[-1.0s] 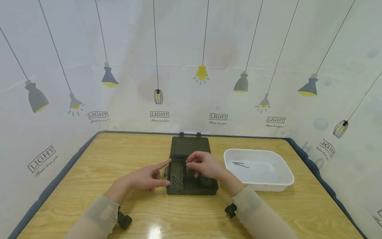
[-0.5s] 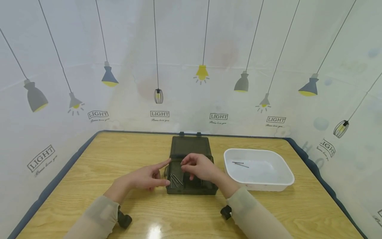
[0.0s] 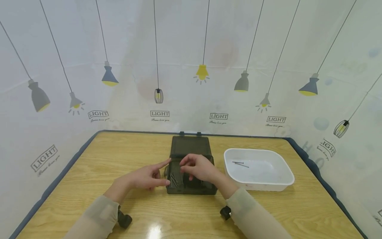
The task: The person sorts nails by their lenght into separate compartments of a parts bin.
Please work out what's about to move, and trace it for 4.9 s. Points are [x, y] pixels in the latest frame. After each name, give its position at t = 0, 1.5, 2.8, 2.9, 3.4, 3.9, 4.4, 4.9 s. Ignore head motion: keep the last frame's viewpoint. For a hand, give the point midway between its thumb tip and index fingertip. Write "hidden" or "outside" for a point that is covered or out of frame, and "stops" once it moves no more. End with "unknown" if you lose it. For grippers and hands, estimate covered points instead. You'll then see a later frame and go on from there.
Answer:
long steel nail: [242, 165] [242, 165] [240, 166] [240, 166] [239, 164] [235, 160] [228, 158] [212, 155]
right hand: [182, 164] [237, 162] [239, 165] [239, 165] [238, 163] [233, 157] [226, 151] [211, 151]

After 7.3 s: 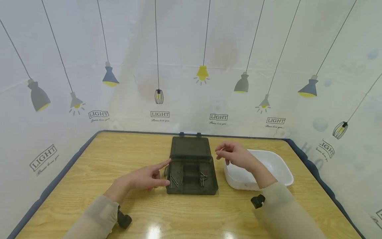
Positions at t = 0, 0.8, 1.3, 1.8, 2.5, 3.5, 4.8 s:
long steel nail: [237, 162] [237, 162] [240, 164] [241, 169] [240, 170] [241, 171] [240, 162]
right hand: [215, 151] [236, 161] [237, 165] [239, 168] [239, 168] [241, 169] [238, 162]

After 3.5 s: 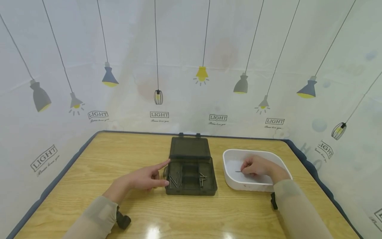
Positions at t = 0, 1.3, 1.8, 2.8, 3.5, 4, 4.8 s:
long steel nail: [239, 172] [238, 163] [226, 161] [189, 169] [180, 175] hidden hidden
white plastic tray: [257, 170] [257, 170] [257, 170] [257, 170] [257, 170] [258, 170] [270, 168]
right hand: [240, 170] [237, 163] [226, 158] [190, 164] [182, 168] [200, 153] [212, 151]

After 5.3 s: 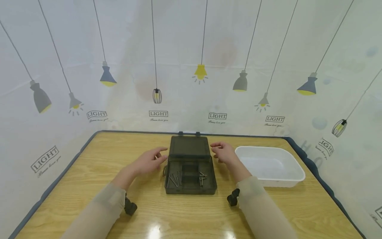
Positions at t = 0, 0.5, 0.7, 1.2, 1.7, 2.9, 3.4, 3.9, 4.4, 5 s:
left hand: [170, 151] [172, 147] [173, 149] [172, 150] [172, 148] [171, 135] [170, 134] [169, 147] [168, 165] [169, 178]
right hand: [211, 146] [209, 148] [209, 150] [209, 151] [210, 148] [211, 136] [214, 135] [216, 149] [216, 166] [215, 179]

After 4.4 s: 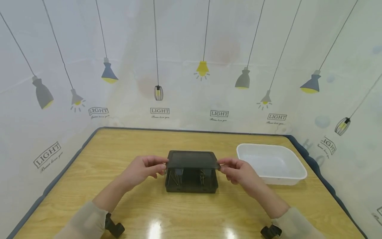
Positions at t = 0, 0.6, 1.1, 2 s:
left hand: [169, 162] [170, 175] [171, 176] [185, 179]
right hand: [217, 164] [216, 176] [215, 178] [199, 180]

